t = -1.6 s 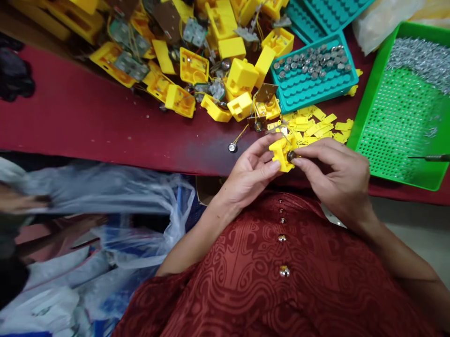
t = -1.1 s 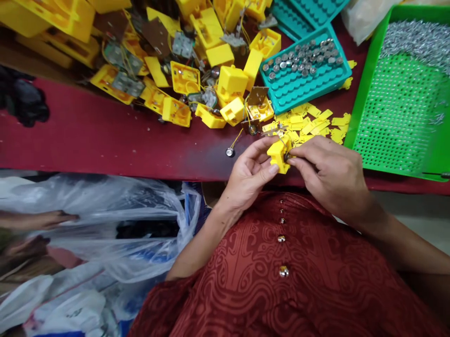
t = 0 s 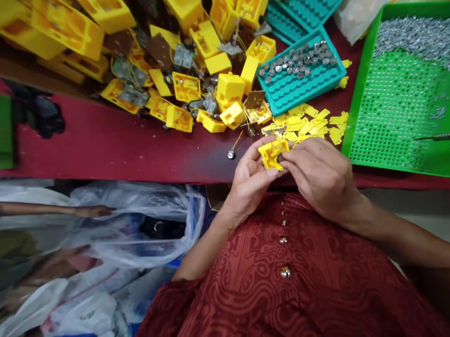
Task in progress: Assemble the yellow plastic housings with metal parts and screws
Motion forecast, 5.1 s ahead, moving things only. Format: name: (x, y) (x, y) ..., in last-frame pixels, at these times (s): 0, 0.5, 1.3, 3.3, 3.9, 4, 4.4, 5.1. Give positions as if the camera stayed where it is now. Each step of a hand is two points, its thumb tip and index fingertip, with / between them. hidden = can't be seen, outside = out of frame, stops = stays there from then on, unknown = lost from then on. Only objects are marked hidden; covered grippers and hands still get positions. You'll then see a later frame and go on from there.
yellow plastic housing: (274, 155) (269, 154) (267, 179) (225, 167) (235, 167) (237, 168) (240, 163) (247, 163)
small grey circuit board: hidden hidden (291, 150) (229, 180) (239, 174) (241, 170) (239, 172) (248, 167)
left hand: (286, 165)/(274, 140) (290, 149)/(270, 137) (283, 174)/(285, 167) (221, 166)/(222, 151) (231, 172)/(236, 143) (234, 180)/(236, 144) (248, 174)/(239, 143) (262, 176)/(250, 142)
right hand: (288, 158)/(285, 168) (305, 150)/(301, 130) (299, 146)/(280, 146) (240, 183)/(226, 187) (250, 173)/(240, 176) (250, 168)/(244, 172) (249, 169)/(239, 173) (252, 162)/(253, 163)

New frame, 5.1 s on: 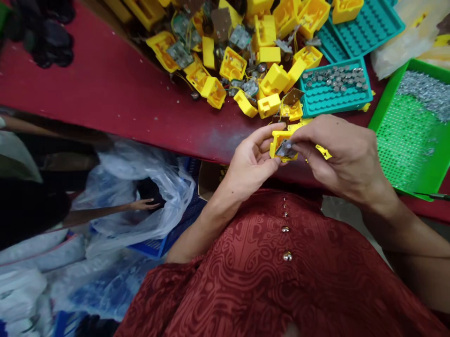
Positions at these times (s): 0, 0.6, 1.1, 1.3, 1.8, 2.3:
yellow plastic housing: (283, 146) (287, 141) (287, 145) (290, 147) (300, 144) (333, 158)
small grey circuit board: (285, 149) (289, 145) (287, 148) (289, 148) (300, 146) (332, 159)
grey electric screwdriver: (441, 197) (441, 197) (441, 197) (441, 197) (441, 197) outside
left hand: (299, 158)/(288, 130) (304, 154)/(292, 125) (303, 157)/(293, 131) (300, 150)/(293, 131) (306, 149)/(301, 132) (348, 164)/(335, 144)
right hand: (293, 145)/(289, 147) (297, 141)/(290, 142) (297, 146)/(286, 148) (299, 143)/(289, 132) (309, 151)/(306, 141) outside

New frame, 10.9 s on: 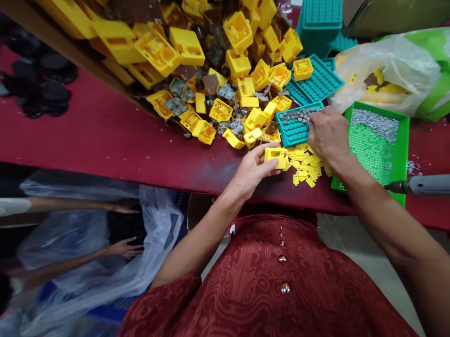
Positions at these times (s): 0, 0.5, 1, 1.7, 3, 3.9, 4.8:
yellow plastic housing: (276, 158) (274, 158) (278, 159) (269, 158) (283, 153) (301, 161) (285, 172)
silver button battery: hidden hidden (288, 157) hidden (281, 153) (295, 158) (281, 168)
left hand: (281, 157)/(279, 146) (280, 163)/(277, 146) (286, 163)/(280, 147) (273, 154)/(270, 146) (287, 157)/(282, 143) (306, 163)/(299, 150) (295, 176)/(285, 161)
right hand: (308, 125)/(305, 128) (278, 157)/(275, 160) (289, 158)/(284, 156) (310, 121)/(307, 121) (288, 151)/(287, 157) (297, 170)/(303, 178) (323, 163)/(318, 169)

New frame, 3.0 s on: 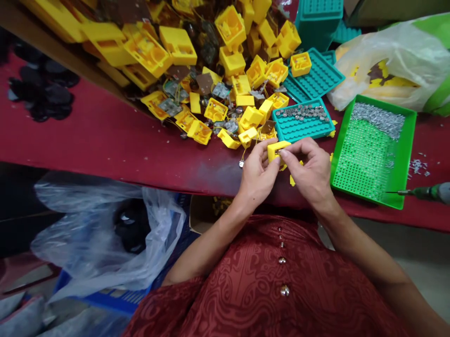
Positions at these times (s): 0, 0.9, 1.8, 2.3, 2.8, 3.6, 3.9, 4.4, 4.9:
yellow plastic housing: (278, 153) (296, 161) (281, 172) (297, 173) (318, 180) (320, 177) (322, 177) (323, 177) (318, 179)
grey electric screwdriver: (436, 193) (436, 193) (436, 193) outside outside outside outside outside outside
silver button battery: (276, 153) (289, 159) (277, 168) (292, 169) (313, 175) (316, 172) (318, 172) (319, 173) (313, 174)
left hand: (282, 157)/(278, 143) (300, 164)/(294, 149) (290, 176)/(282, 161) (308, 180)/(296, 163) (334, 188)/(316, 169) (338, 187)/(317, 167) (340, 187)/(318, 168) (339, 182)/(320, 168) (332, 182)/(317, 168)
right hand: (283, 151)/(282, 157) (291, 171)/(299, 179) (320, 164)/(315, 169) outside outside outside outside outside outside

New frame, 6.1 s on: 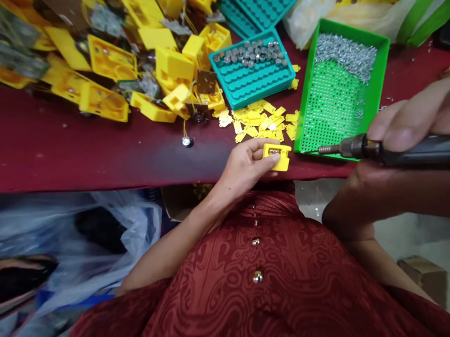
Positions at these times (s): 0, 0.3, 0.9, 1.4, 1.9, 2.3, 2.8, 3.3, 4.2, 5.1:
yellow plastic housing: (276, 157) (253, 154) (221, 148) (212, 147) (230, 142) (217, 139) (212, 138) (218, 135) (221, 132) (220, 136)
flat yellow battery cover: hidden hidden hidden hidden (239, 129) (257, 126) (244, 138) (247, 125) (244, 124) (217, 133)
silver button battery: (271, 152) (246, 149) (214, 144) (203, 143) hidden hidden hidden hidden hidden hidden
left hand: (292, 161)/(282, 146) (262, 153)/(258, 142) (231, 151)/(225, 135) (221, 148)/(217, 134) (234, 143)/(230, 121) (222, 139)/(215, 121) (217, 137)/(211, 122) (224, 135)/(216, 120) (224, 130)/(218, 118) (225, 139)/(222, 117)

